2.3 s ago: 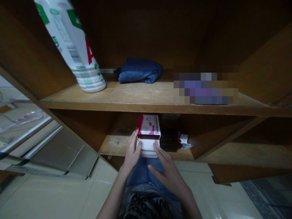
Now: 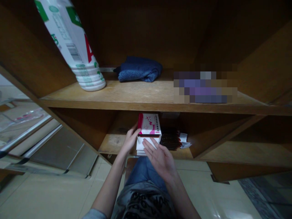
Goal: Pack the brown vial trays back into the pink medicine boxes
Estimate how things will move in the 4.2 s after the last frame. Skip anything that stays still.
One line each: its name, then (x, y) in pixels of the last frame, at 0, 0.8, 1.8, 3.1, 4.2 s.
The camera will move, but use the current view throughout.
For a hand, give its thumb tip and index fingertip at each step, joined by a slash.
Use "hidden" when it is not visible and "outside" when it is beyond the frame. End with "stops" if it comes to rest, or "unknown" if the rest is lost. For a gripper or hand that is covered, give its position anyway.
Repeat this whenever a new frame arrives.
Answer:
bunch of brown vial trays: (149, 136) hidden (150, 146) (174, 137) (172, 136)
left hand: (140, 128)/(141, 124) (138, 129)/(133, 121) (139, 125)/(134, 119) (140, 127)/(141, 122) (141, 127)/(140, 123)
right hand: (158, 144)/(151, 137) (159, 149)/(153, 140) (159, 146)/(153, 149) (183, 137)/(178, 134) (179, 132)/(179, 134)

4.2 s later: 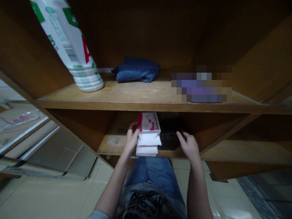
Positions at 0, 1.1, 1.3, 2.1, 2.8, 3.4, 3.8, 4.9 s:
folded white paper leaflet: hidden hidden hidden hidden hidden (151, 136) (156, 136) (188, 141)
right hand: (177, 132)/(177, 134) (137, 151)/(139, 135) (136, 153)/(139, 135) (136, 145)/(139, 134) (134, 146)/(139, 135) (143, 163)/(144, 137) (159, 161)/(158, 138) (180, 143)/(184, 137)

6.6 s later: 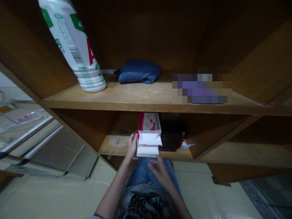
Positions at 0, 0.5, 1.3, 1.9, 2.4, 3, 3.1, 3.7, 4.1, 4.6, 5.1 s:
left hand: (137, 134)/(139, 132) (137, 134)/(139, 131) (137, 135)/(138, 131) (135, 134)/(136, 132) (136, 128)/(135, 121) (133, 128)/(135, 121) (133, 128)/(135, 121) (133, 127)/(132, 121) (165, 153)/(161, 138) (173, 156)/(157, 140) (176, 156)/(160, 139)
right hand: (150, 163)/(153, 150) (151, 164)/(154, 151) (149, 164)/(152, 152) (147, 163)/(149, 151) (150, 162)/(151, 151) (150, 163)/(151, 152) (150, 163)/(150, 152) (170, 164)/(164, 163) (188, 146)/(185, 143) (179, 137)/(179, 135) (178, 134)/(179, 140)

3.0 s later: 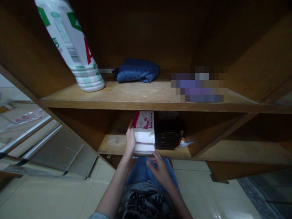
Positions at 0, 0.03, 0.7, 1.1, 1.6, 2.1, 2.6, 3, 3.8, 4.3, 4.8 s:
bunch of brown vial trays: (168, 135) (168, 135) (168, 135) (168, 135) (168, 135) (169, 135) (171, 133) (173, 133) (153, 133) (152, 146) (154, 152)
left hand: (132, 127)/(134, 121) (132, 127)/(134, 121) (132, 126)/(131, 121) (164, 152)/(160, 137) (171, 155)/(156, 138) (174, 154)/(159, 138) (176, 155)/(162, 135) (175, 156)/(166, 135) (152, 137)/(149, 125) (150, 144)/(154, 130) (149, 148)/(152, 128)
right hand: (149, 161)/(150, 151) (149, 161)/(150, 151) (168, 163)/(163, 161) (186, 145)/(183, 141) (178, 135)/(177, 133) (177, 132)/(177, 138) (180, 132)/(179, 137) (182, 133)/(184, 130) (159, 140)/(164, 124) (156, 139)/(154, 126) (156, 141)/(151, 128)

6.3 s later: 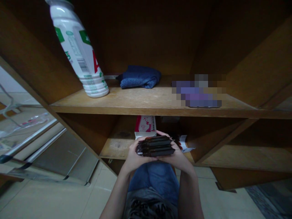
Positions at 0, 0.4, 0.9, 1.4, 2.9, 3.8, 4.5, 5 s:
bunch of brown vial trays: (156, 147) (154, 144) (149, 142) (151, 143) (152, 148) (149, 149) (147, 150) (148, 153)
folded white paper leaflet: (185, 144) (185, 143) (185, 142) (185, 141) (152, 143) (150, 143) (150, 144) (153, 144)
left hand: (156, 157)/(150, 139) (154, 147)/(149, 136) (148, 142)/(144, 134) (151, 143)/(147, 135) (151, 148)/(147, 138) (146, 145)/(138, 135) (146, 147)/(143, 137) (129, 136)/(128, 132)
right hand: (154, 157)/(156, 131) (172, 141)/(168, 130) (182, 135)/(180, 129) (182, 135)/(184, 127) (158, 148)/(162, 128) (151, 153)/(151, 143) (149, 157)/(147, 145) (151, 152)/(144, 148)

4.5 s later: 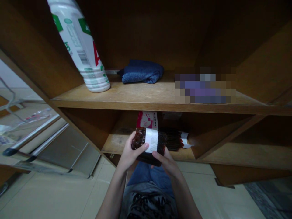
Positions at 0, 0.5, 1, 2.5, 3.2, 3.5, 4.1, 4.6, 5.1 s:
bunch of brown vial trays: (149, 145) (149, 149) (142, 146) (150, 143) (151, 141) (150, 139) (149, 138) (150, 137) (149, 135)
folded white paper leaflet: (151, 140) (154, 140) (145, 136) (150, 132) (153, 131) (151, 130) (150, 130) (150, 130) hidden
left hand: (148, 143)/(145, 133) (131, 132)/(130, 128) unknown
right hand: (151, 152)/(149, 141) (153, 148)/(146, 144) (146, 141)/(138, 152) (157, 139)/(148, 146) (158, 138)/(149, 141) (156, 135)/(148, 137) (154, 141)/(153, 138) (158, 145)/(157, 140) (161, 148)/(158, 135)

